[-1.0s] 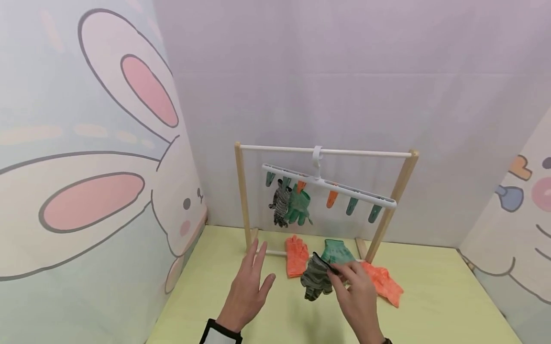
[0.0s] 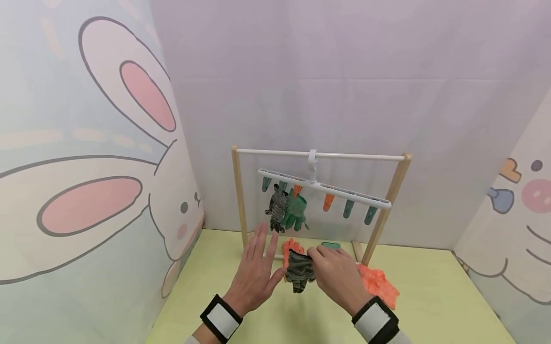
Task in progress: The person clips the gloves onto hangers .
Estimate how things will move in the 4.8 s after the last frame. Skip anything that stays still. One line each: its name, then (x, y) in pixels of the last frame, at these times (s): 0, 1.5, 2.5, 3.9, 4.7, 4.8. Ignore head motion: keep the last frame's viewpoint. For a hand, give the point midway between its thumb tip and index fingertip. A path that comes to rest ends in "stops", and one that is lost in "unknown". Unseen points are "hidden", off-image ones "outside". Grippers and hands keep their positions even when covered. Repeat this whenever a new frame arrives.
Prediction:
gray striped knit glove: (300, 270) (295, 253) (295, 248) (294, 244) (286, 244) (284, 243)
left hand: (284, 250) (283, 246) (283, 233) (275, 216) (269, 210) (269, 209)
right hand: (316, 258) (305, 239) (305, 231) (304, 227) (295, 222) (293, 221)

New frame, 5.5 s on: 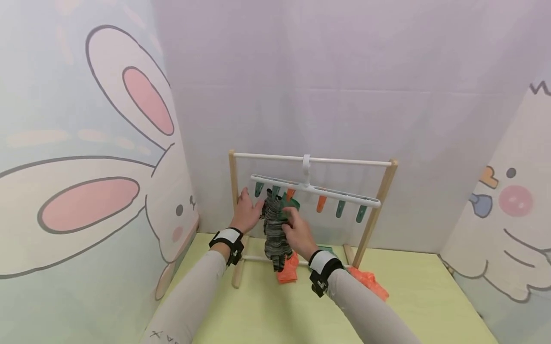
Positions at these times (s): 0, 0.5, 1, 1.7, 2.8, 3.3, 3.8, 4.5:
gray striped knit glove: (276, 244) (278, 245) (276, 245) (274, 245) (268, 245) (269, 246) (270, 249) (267, 251)
white clip hanger: (307, 188) (307, 188) (308, 189) (315, 189) (321, 191) stops
left hand: (258, 192) (260, 190) (260, 191) (264, 197) (271, 207) (272, 210) (273, 215) (271, 217)
right hand: (285, 215) (287, 217) (284, 218) (280, 220) (272, 224) stops

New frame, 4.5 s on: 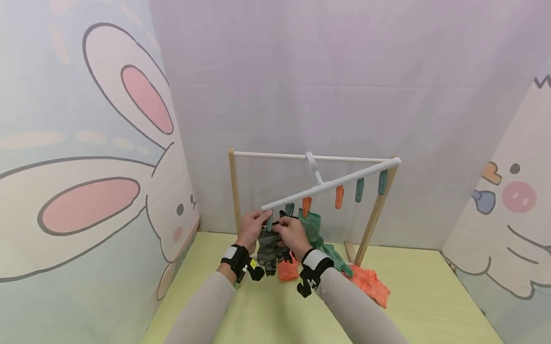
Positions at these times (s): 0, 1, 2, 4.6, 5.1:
gray striped knit glove: (269, 250) (268, 239) (258, 213) stops
orange glove: (369, 285) (369, 285) (370, 283) hidden (359, 309)
left hand: (272, 215) (267, 212) (273, 300) (268, 306) (273, 297)
right hand: (277, 226) (276, 229) (350, 292) unknown

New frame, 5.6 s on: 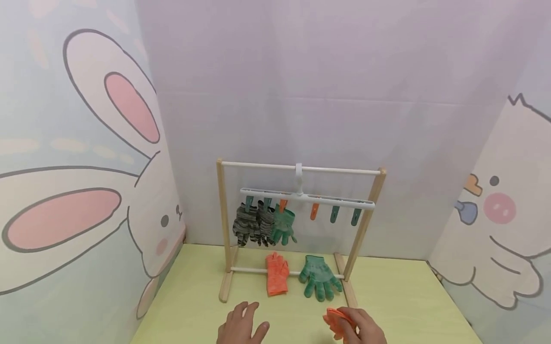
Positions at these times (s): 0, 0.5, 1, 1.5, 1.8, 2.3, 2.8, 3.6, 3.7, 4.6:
orange glove: (337, 322) (331, 318) (327, 311) (319, 308) (320, 305) (321, 299) (327, 283) (320, 256) stops
left hand: (268, 314) (273, 307) (289, 287) (296, 281) (307, 275) (310, 264) (311, 247) (310, 245) (308, 244) (308, 236)
right hand: (339, 313) (334, 306) (330, 295) (325, 291) (323, 288) (325, 280) (331, 266) (329, 240) (328, 237) (324, 238)

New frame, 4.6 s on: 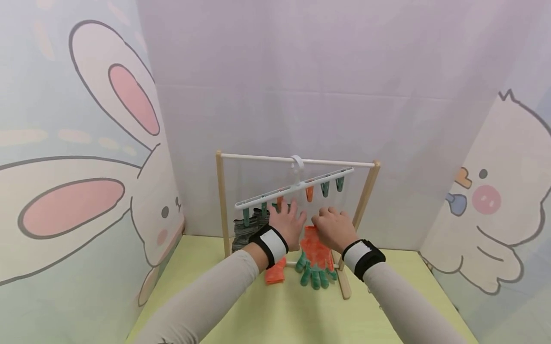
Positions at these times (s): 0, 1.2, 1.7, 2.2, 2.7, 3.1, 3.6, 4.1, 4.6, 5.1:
orange glove: (316, 248) (310, 255) (311, 261) (309, 263) (306, 260) (308, 243) (307, 242) (305, 243) (300, 243) (298, 244)
left hand: (306, 226) (313, 216) (316, 196) (312, 194) (308, 195) (309, 198) stops
right hand: (320, 228) (321, 237) (320, 242) (315, 247) (315, 245) (314, 230) (311, 225) (312, 226) (306, 222) (305, 224)

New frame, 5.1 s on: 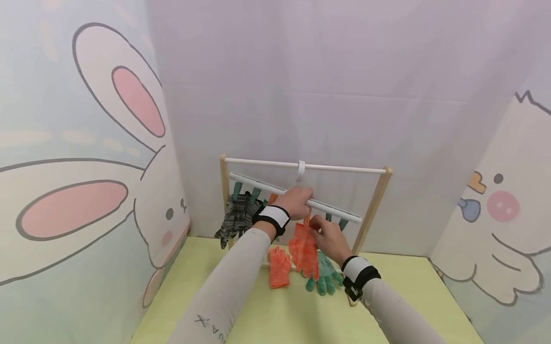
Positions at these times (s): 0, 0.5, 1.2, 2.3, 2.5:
right hand: (311, 228) (312, 222) (314, 219) (319, 308) (318, 310)

